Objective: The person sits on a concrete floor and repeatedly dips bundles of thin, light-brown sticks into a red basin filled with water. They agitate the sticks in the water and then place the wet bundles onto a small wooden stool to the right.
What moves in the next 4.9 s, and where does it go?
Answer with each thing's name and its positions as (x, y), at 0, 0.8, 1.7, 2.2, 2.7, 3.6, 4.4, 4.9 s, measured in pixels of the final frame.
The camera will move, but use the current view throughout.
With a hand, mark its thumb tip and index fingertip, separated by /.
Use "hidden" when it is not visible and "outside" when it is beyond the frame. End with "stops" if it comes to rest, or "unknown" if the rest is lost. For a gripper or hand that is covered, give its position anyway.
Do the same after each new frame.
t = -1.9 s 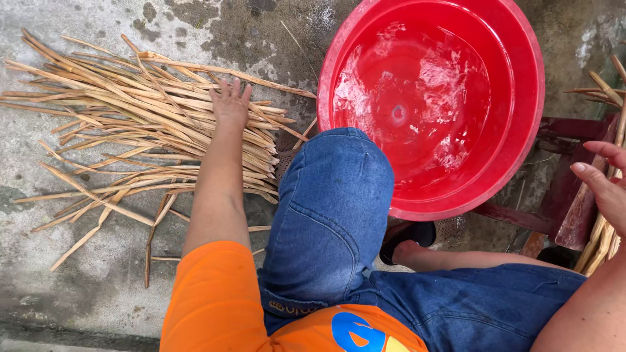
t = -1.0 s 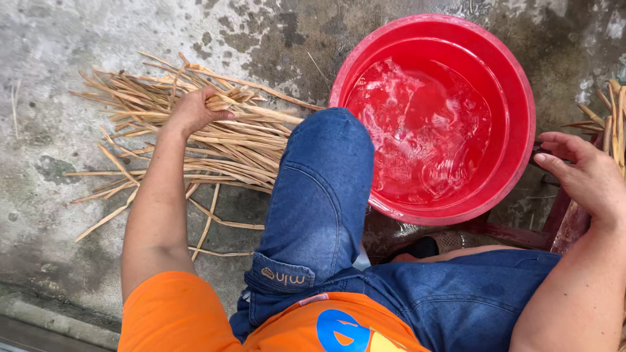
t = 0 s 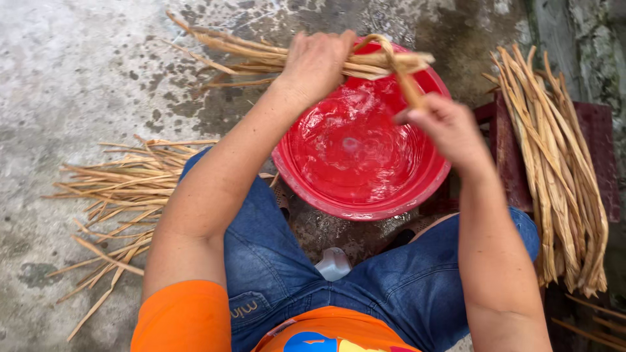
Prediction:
bundle of light-brown sticks: (289, 59) (357, 110) (326, 138) (340, 152) (391, 125) (369, 90) (345, 36) (360, 33)
left hand: (332, 63)/(341, 52) (350, 123)/(360, 82) (304, 111)/(303, 77) (324, 130)/(321, 120) (398, 95)/(396, 102) outside/(290, 7) (366, 14)/(362, 13) (391, 42)/(383, 30)
right hand: (410, 113)/(403, 117) (459, 93)/(456, 83) (316, 163)/(323, 160) (339, 183)/(336, 184) (377, 131)/(391, 109) (393, 156)/(391, 154) (423, 96)/(397, 99) (417, 86)/(412, 78)

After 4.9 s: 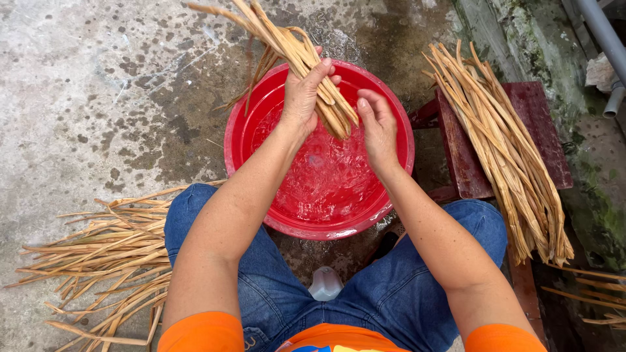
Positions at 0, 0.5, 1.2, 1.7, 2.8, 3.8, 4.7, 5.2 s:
bundle of light-brown sticks: (298, 59) (305, 72) (406, 85) (421, 103) (313, 58) (314, 68) (369, 101) (411, 114)
left hand: (328, 63)/(320, 50) (324, 64)/(323, 67) (373, 154)/(371, 133) (360, 151)/(355, 154) (280, 86)/(287, 93) (310, 90)/(313, 98) (365, 141)/(364, 146) (303, 161)/(303, 165)
right hand: (363, 99)/(358, 91) (346, 118)/(350, 118) (378, 90)/(382, 82) (480, 54)/(464, 58) (445, 64)/(495, 38) (348, 100)/(349, 110) (363, 88)/(354, 86) (534, 62)/(510, 61)

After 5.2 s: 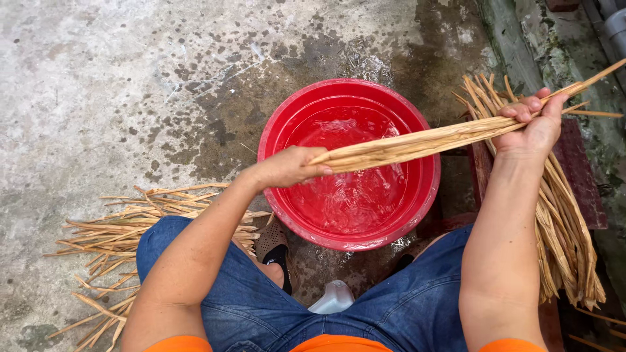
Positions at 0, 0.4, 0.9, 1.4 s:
bundle of light-brown sticks: (440, 138) (389, 92) (376, 130) (440, 138)
left hand: (330, 171)/(330, 175) (288, 130)/(289, 133) (372, 140)/(372, 162) (345, 176)/(350, 178)
right hand: (570, 101)/(544, 97) (553, 89)/(569, 84) (364, 128)/(349, 127) (528, 88)/(513, 90)

